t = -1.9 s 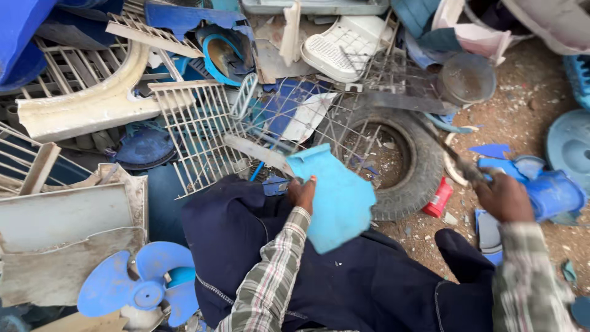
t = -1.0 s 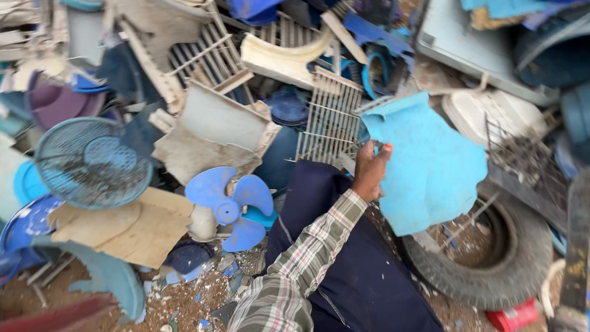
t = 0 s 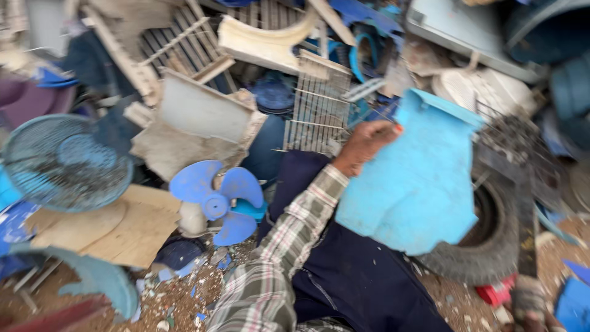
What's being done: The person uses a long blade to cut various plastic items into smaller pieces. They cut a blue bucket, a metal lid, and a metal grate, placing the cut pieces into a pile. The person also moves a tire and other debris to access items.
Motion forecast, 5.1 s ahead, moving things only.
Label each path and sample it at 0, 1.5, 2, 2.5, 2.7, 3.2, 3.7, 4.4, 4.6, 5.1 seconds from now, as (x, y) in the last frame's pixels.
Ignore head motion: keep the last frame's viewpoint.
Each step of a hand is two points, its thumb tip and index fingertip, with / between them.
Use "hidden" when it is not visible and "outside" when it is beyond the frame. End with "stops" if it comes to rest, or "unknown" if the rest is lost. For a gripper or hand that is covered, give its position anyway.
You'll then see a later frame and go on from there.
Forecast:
long machete blade: (525, 235) hidden hidden hidden (581, 282) outside (533, 195) (429, 241) (547, 200) (469, 176)
wire grate with white edge strip: (414, 205) (414, 205) (405, 163) (402, 162) (402, 154) (399, 154) (409, 157) (411, 168) (404, 159) (408, 168)
left hand: (398, 131)/(400, 140) (342, 87)/(342, 78) (397, 184)/(367, 168) (374, 167)/(361, 161) (364, 159)/(360, 156) (367, 184)/(352, 174) (371, 188)/(356, 182) (373, 207)/(360, 201) stops

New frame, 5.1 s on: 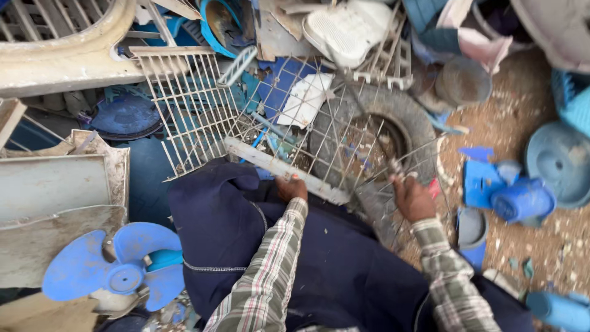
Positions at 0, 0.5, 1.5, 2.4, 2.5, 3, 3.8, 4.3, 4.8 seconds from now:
long machete blade: (364, 115) (357, 134) (492, 93) (371, 176) (358, 187) (352, 209) (351, 222) (345, 201) (364, 252)
wire grate with white edge strip: (309, 134) (313, 144) (345, 169) (322, 119) (319, 122) (321, 126) (324, 132) (326, 136) (325, 149)
left hand: (295, 175)/(279, 172) (308, 187)/(294, 190) (314, 198)/(312, 194) (320, 153)/(320, 157) (320, 158)/(318, 164) (291, 154)/(291, 159) (304, 166)/(298, 168) (306, 170)/(300, 174) (302, 196)/(299, 201)
right hand: (392, 177)/(406, 180) (385, 178)/(395, 184) (456, 174)/(450, 170) (386, 265)/(390, 277) (378, 272)/(384, 280) (371, 288)/(378, 291) (363, 301)/(369, 305) (357, 273)/(363, 280) (363, 263)/(366, 267)

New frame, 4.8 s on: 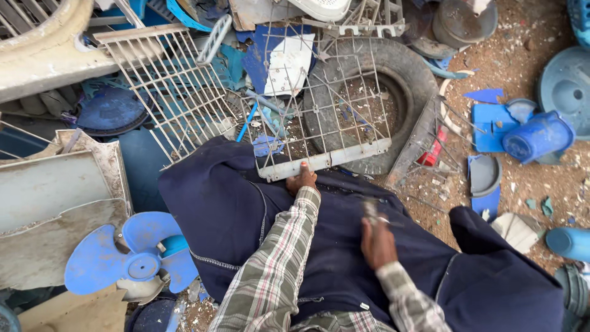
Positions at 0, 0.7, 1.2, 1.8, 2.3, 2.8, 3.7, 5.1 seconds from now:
long machete blade: (370, 208) (352, 143) (500, 111) outside hidden hidden (589, 163) (343, 166)
wire grate with white edge strip: (320, 111) (287, 133) (372, 112) (389, 108) (400, 77) hidden hidden hidden
wire grate with dark grey strip: (431, 152) (431, 152) (431, 152) (431, 152) (431, 152) (431, 152) (435, 163) (304, 82)
left hand: (304, 163)/(302, 168) (301, 166)/(297, 172) (359, 145)/(349, 145) (376, 145)/(359, 144) (348, 118)/(329, 115) outside (423, 123)/(414, 113) (285, 130)/(276, 132)
right hand: (370, 220)/(374, 223) (370, 207)/(378, 216) (487, 193)/(482, 204) (552, 206)/(525, 209) unknown

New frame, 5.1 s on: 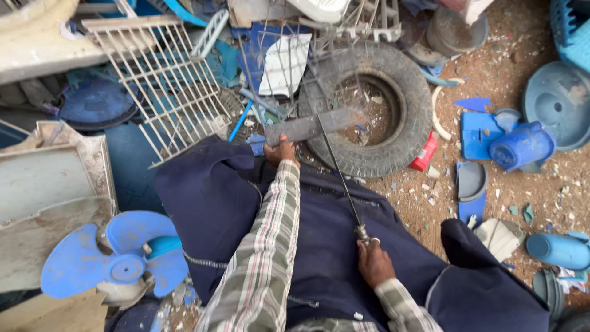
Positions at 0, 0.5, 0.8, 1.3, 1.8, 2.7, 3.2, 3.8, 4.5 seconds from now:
long machete blade: (339, 172) (391, 250) (389, 176) (357, 165) (340, 168) (389, 164) (356, 139) (348, 151) (386, 130)
wire grate with dark grey strip: (304, 88) (303, 84) (303, 87) (302, 93) (305, 88) (303, 90) (303, 93) (319, 114) (317, 115)
left hand: (283, 134)/(273, 136) (284, 136)/(270, 139) (284, 135)/(273, 137) (283, 135)/(273, 136) (286, 132)/(278, 133) (288, 139)/(278, 141) (292, 142)/(283, 147) (296, 157)/(277, 163) (295, 171)/(286, 173)
right hand: (358, 240)/(367, 244) (372, 250)/(373, 246) (393, 236)/(396, 246) (377, 246)/(385, 254) (361, 236)/(370, 241) (393, 245)/(394, 252) (369, 212)/(373, 224) (363, 215)/(370, 221) (389, 204)/(386, 210)

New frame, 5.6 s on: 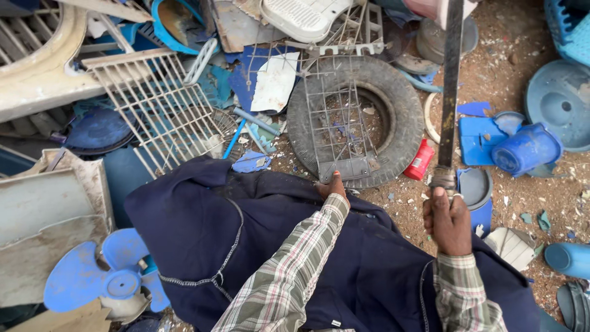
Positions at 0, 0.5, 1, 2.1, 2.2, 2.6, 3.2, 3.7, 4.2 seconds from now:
long machete blade: (450, 101) (448, 75) (445, 74) (470, 65) (471, 63) (436, 69) (404, 67) (442, 68) (460, 80)
wire grate with dark grey strip: (338, 129) (350, 141) hidden hidden hidden hidden hidden hidden hidden
beige slotted plastic frame: (355, 32) (355, 32) (355, 32) outside outside outside hidden hidden hidden
bare grey wire grid: (290, 66) (290, 66) (290, 66) (290, 66) (290, 66) (290, 66) (301, 59) (301, 18) (358, 84)
left hand: (336, 171)/(318, 180) (332, 171)/(326, 165) (265, 31)/(260, 18) outside outside outside (299, 77)/(297, 63) (267, 33)/(282, 22) (254, 99)/(281, 103)
right hand: (440, 189)/(428, 198) (436, 175)/(421, 184) (427, 169)/(413, 177) (432, 177)/(423, 188) (431, 183)/(422, 191) (411, 174)/(409, 185) (396, 170)/(391, 178) (417, 174)/(407, 179) (427, 182)/(410, 188)

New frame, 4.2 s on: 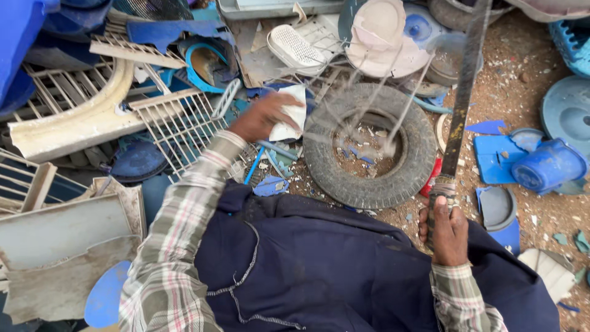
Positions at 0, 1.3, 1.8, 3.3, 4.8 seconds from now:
long machete blade: (463, 101) (350, 165) (429, 131) (360, 161) (464, 85)
bare grey wire grid: (364, 111) (337, 154) (333, 147) (303, 114) (352, 112)
left hand: (273, 129)/(297, 131) (297, 173)/(294, 180) (295, 169)/(290, 180) (276, 137)/(270, 147) (348, 132)/(336, 137)
right hand: (440, 199)/(426, 205) (384, 233)/(394, 246) (377, 234)/(380, 227) (380, 252)/(382, 259) (460, 167)/(435, 178)

